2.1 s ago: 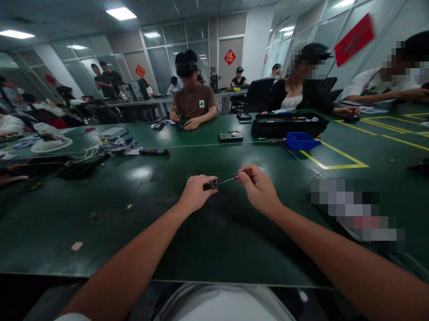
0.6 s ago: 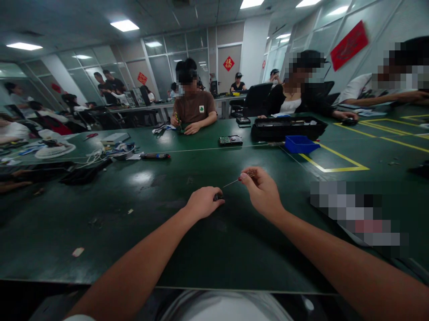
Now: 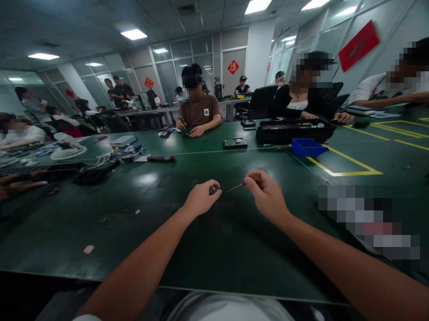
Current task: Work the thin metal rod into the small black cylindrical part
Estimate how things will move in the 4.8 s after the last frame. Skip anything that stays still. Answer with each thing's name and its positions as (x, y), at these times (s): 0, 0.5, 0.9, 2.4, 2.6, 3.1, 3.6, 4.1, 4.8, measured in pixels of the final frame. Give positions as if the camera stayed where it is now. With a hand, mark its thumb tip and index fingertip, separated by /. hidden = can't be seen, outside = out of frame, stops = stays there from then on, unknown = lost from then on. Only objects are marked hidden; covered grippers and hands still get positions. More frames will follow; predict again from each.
black cylindrical part with silver rim: (213, 189) (200, 182) (194, 182) (50, 220) (64, 214) (98, 201) (131, 187) (211, 181) (217, 191)
left hand: (221, 191)/(221, 190) (203, 173)/(205, 179) (196, 177)/(200, 175) (54, 214)/(51, 212) unknown
right hand: (245, 178)/(244, 179) (245, 179)/(244, 180) (244, 179)/(243, 180) (242, 180)/(240, 182) (242, 181)/(240, 182) (241, 180)/(240, 182) (239, 181)/(236, 180) (238, 183)/(238, 189) (243, 182)/(240, 179)

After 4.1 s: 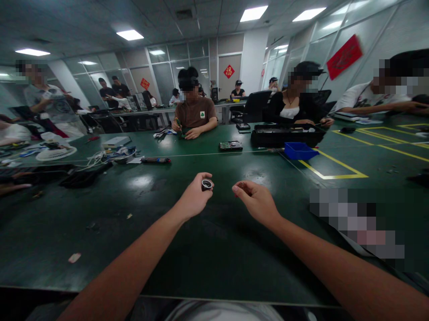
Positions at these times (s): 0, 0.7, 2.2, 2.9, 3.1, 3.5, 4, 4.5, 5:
black cylindrical part with silver rim: (206, 185) (212, 195) stops
left hand: (211, 192)/(212, 178) (216, 201)/(220, 190) (217, 200)/(219, 190) (216, 199)/(218, 188) (217, 199)/(219, 189) (217, 198)/(218, 188) (217, 199)/(218, 188) (215, 198)/(218, 188) (213, 198)/(217, 188)
right hand: (233, 187)/(233, 192) (238, 185)/(236, 183) (235, 185)/(232, 188) (236, 184)/(235, 185) (241, 177)/(239, 184) (242, 178)/(240, 182) (237, 185)/(234, 186) (234, 189)/(231, 188) (232, 191)/(230, 188)

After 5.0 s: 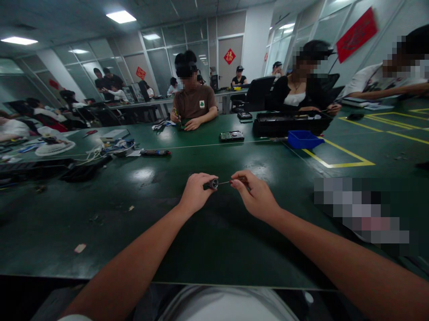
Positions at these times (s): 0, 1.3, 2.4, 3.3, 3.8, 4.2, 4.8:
black cylindrical part with silver rim: (211, 185) (211, 183) (212, 187) (210, 180) (213, 187) (195, 180) (170, 172)
left hand: (214, 188)/(218, 179) (216, 188)/(217, 177) (216, 192)/(218, 181) (214, 185)/(215, 175) (218, 188)/(218, 184) (222, 194)/(222, 193) (166, 156)/(170, 156)
right hand: (234, 181)/(232, 179) (239, 174)/(236, 175) stops

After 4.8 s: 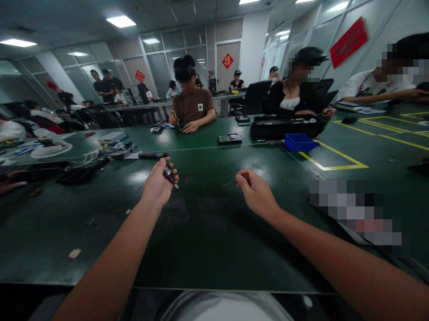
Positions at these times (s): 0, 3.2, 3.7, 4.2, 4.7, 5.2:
black cylindrical part with silver rim: (168, 175) hidden hidden (81, 208) (183, 182) (210, 190)
right hand: (238, 176)/(235, 179) (234, 178)/(232, 182) (234, 179)/(232, 182) (232, 180)/(231, 183) (231, 184)/(228, 179) (241, 175)/(238, 177)

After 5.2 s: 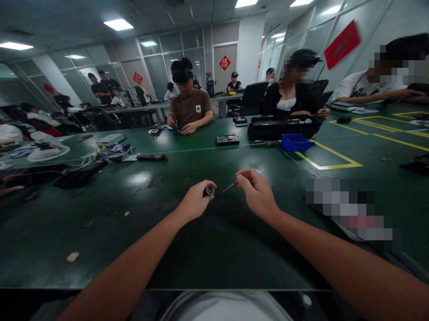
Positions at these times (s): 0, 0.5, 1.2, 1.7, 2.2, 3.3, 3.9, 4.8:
right hand: (238, 176)/(236, 178) (236, 178)/(233, 177) (230, 181)/(235, 187) (233, 177)/(230, 186) (235, 178)/(231, 176) (238, 173)/(236, 176) (234, 179)/(231, 184) (239, 171)/(237, 176)

